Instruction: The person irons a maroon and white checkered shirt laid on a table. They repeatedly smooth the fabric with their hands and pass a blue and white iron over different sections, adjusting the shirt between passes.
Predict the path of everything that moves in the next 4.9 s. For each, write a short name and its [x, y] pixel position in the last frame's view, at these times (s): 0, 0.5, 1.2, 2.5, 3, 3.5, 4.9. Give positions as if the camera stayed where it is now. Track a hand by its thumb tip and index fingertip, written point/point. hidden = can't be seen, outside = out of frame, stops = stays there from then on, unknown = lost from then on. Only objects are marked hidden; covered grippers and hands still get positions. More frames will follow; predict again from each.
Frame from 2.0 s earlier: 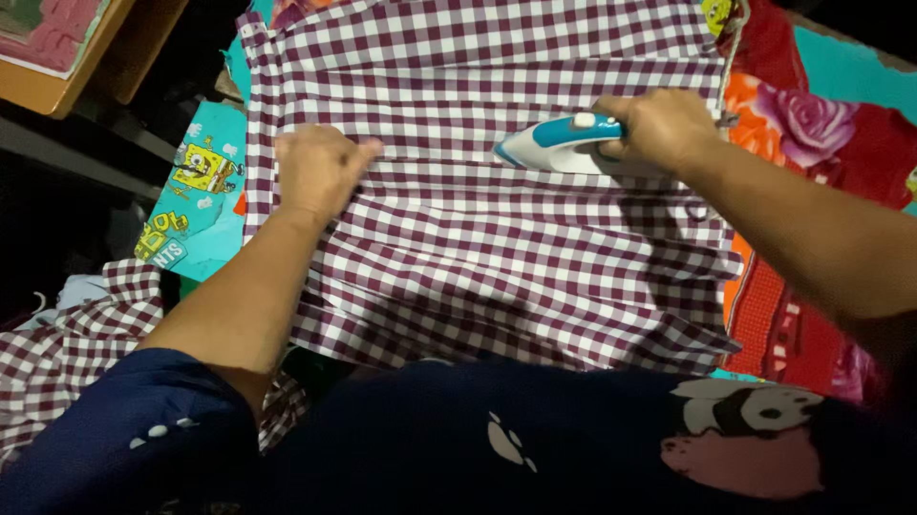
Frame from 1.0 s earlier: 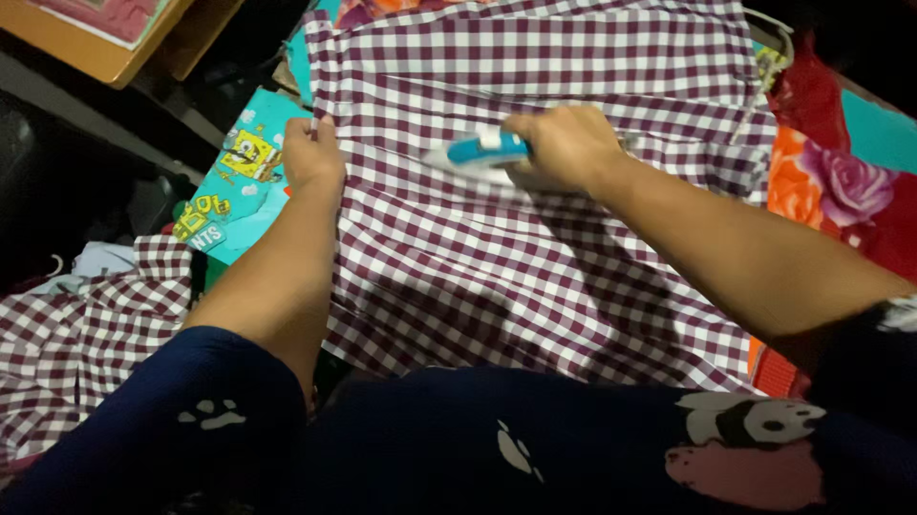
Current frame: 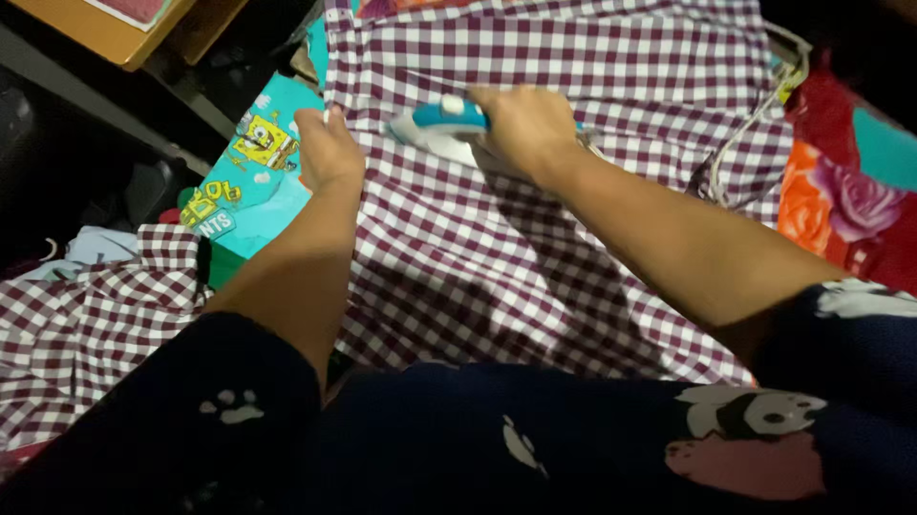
blue and white iron: [473, 136] [510, 139] [479, 151] [726, 144] [683, 132] [756, 161] [747, 142]
maroon and white checkered pleated garment: [550, 186] [552, 188] [556, 183] [568, 172] stops
left hand: [338, 109]/[322, 119] [334, 110]/[321, 123] [331, 111]/[316, 120] [561, 134]/[535, 84] stops
right hand: [460, 137]/[478, 113] [499, 140]/[515, 105] [473, 155]/[489, 131] [741, 147]/[752, 101] [700, 128]/[711, 93] [773, 172]/[782, 138] [746, 142]/[778, 103]

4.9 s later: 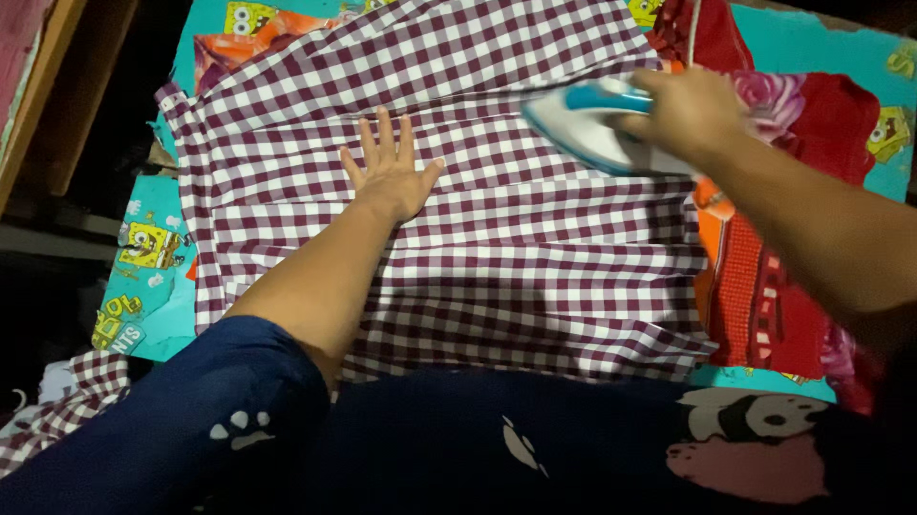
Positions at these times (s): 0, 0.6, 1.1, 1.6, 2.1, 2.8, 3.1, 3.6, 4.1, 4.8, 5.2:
blue and white iron: [610, 129] [669, 123] [669, 121] [637, 145] [634, 132] [631, 147] [541, 165] [607, 148] [551, 146] [525, 138] [739, 131]
left hand: [440, 161]/[404, 121] [440, 163]/[404, 123] [438, 164]/[402, 123] [498, 216]/[471, 198] [480, 193]/[465, 201] [480, 224]/[473, 216] [480, 225]/[474, 222] [420, 186]/[406, 169] [363, 181]/[339, 147] [332, 181]/[302, 150] [462, 201]/[441, 183]
right hand: [608, 129]/[626, 87] [673, 105]/[700, 73] [676, 104]/[703, 72] [650, 141]/[657, 107] [654, 119]/[656, 83] [647, 142]/[650, 116] [545, 165]/[548, 137] [619, 145]/[621, 114] [561, 140]/[556, 99] [528, 135]/[525, 86] [754, 117]/[774, 87]

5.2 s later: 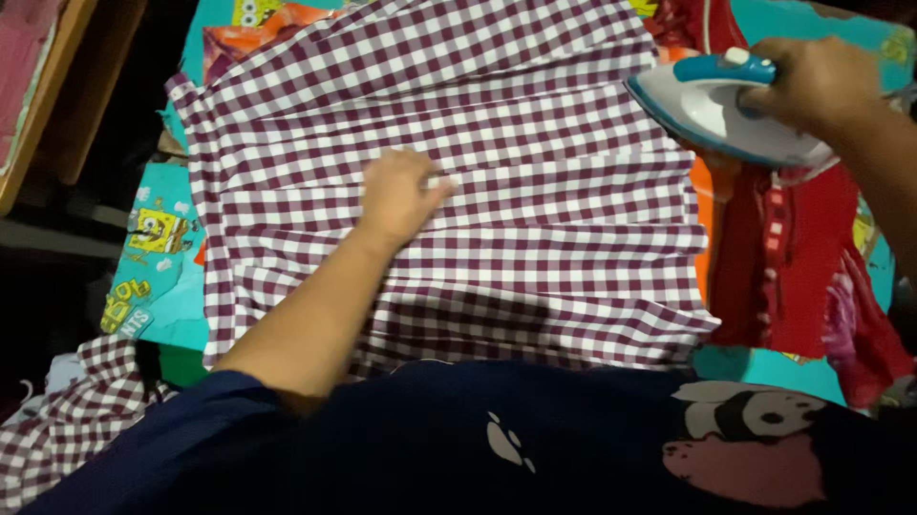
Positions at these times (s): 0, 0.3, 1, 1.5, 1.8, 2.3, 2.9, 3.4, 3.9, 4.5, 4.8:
blue and white iron: [726, 112] [695, 118] [599, 178] [656, 164] [576, 173] [638, 158] [520, 127] [561, 118] [577, 129] [419, 158] [434, 161]
maroon and white checkered pleated garment: [453, 183] [453, 183] [453, 183] [453, 183] [453, 183] [453, 183] [453, 183] [453, 183] [453, 183] [451, 200] [443, 201]
left hand: [449, 189]/[427, 171] [492, 168]/[479, 158] [406, 177]/[377, 195] [401, 175]/[373, 199] [402, 174]/[372, 200] [396, 177]/[371, 200] [394, 178]/[367, 201] [392, 179]/[365, 199] [298, 174]/[278, 190] [203, 164]/[195, 177] [185, 165]/[186, 182]
right hand: [741, 98]/[760, 66] [724, 113]/[730, 67] [611, 175]/[606, 140] [672, 153]/[675, 119] [590, 170]/[583, 142] [647, 146]/[653, 106] [523, 118]/[524, 72] [564, 113]/[568, 77] [581, 119]/[579, 77] [416, 151]/[414, 114] [436, 152]/[429, 119]

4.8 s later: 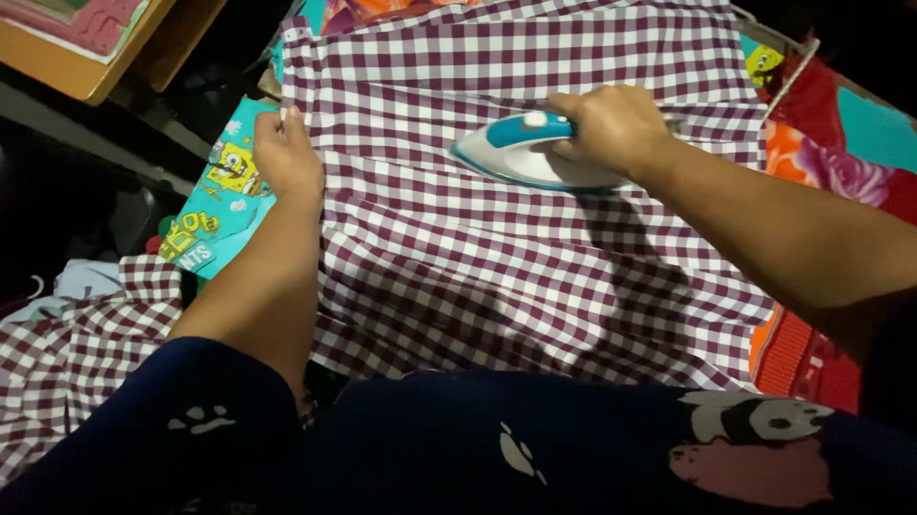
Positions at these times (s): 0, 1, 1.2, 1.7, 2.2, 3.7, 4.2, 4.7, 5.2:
blue and white iron: [539, 153] [474, 148] [505, 151] [685, 147] [695, 139] outside outside outside outside
left hand: [296, 110]/[291, 127] [300, 107]/[293, 121] [301, 108]/[294, 123] [304, 109]/[295, 124] [498, 133]/[470, 88] [644, 161]/[633, 108] [580, 177]/[561, 123] [366, 179]/[298, 186] [362, 218]/[325, 205]
right hand: [544, 144]/[545, 110] [477, 139]/[477, 106] [503, 145]/[513, 122] [670, 139]/[693, 96] [694, 141]/[700, 97] [864, 218]/[894, 179] [848, 238]/[862, 210] [728, 231]/[780, 208] [511, 211]/[517, 184]

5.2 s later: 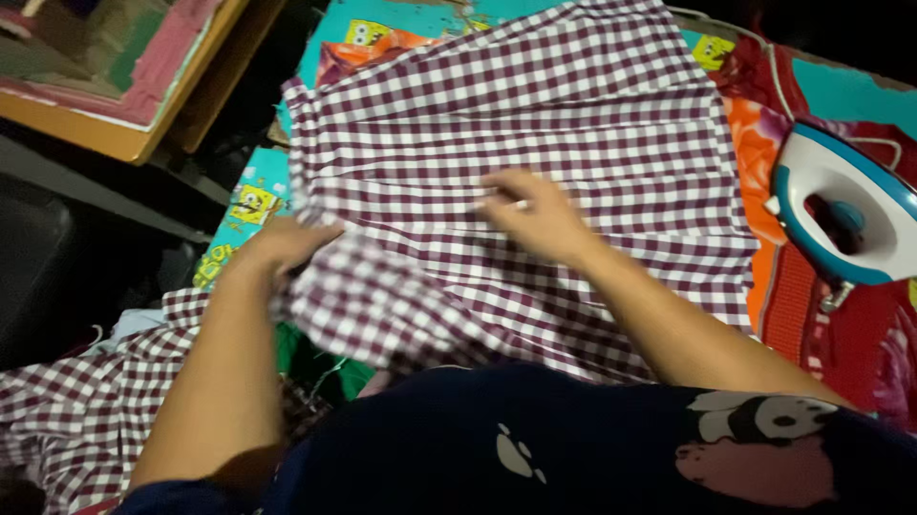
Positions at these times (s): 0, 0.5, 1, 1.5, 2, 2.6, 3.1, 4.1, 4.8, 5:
maroon and white checkered pleated garment: [521, 203] [541, 200] [597, 196] [582, 188] [654, 173] [672, 196] [708, 206] outside [600, 203] [575, 199]
left hand: [345, 231]/[311, 222] [454, 258]/[466, 191] [572, 129]/[575, 105] [519, 150]/[527, 87] [532, 51]/[567, 1] [565, 101]/[591, 72] [597, 99]/[559, 63] outside [400, 47]/[419, 36] [363, 52]/[365, 33]
right hand: [480, 210]/[487, 185] [480, 171]/[472, 163] [525, 169]/[580, 56] [668, 128]/[661, 93] outside outside outside outside [422, 250]/[417, 233] [398, 268]/[390, 226]

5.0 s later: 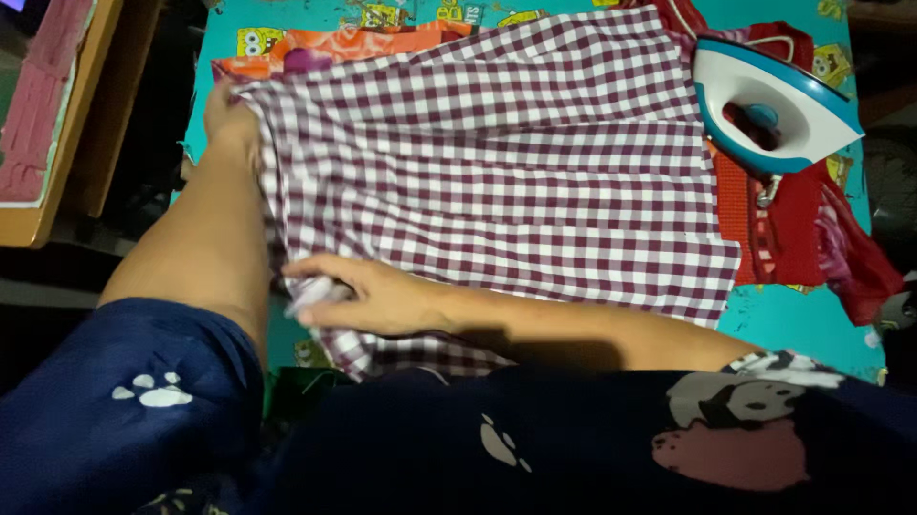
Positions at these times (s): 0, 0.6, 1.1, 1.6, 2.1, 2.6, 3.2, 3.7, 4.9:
maroon and white checkered pleated garment: [499, 195] [481, 204] [455, 205] [441, 205] [444, 206] [447, 212] [451, 221] [459, 228] [454, 235]
left hand: [245, 102]/[243, 83] [286, 143]/[237, 129] [389, 214]/[354, 185] [291, 197]/[251, 186] [277, 221]/[268, 195] [390, 171]/[380, 162] [307, 187]/[274, 177] [421, 157]/[404, 140] [310, 173]/[280, 149]
right hand: [312, 314]/[299, 273] [591, 184]/[594, 165] [616, 182]/[614, 157] [619, 171]/[622, 151] [621, 175]/[634, 142] [610, 147]/[608, 137] [633, 148]/[622, 136] [644, 93]/[665, 60] [596, 143]/[592, 126]

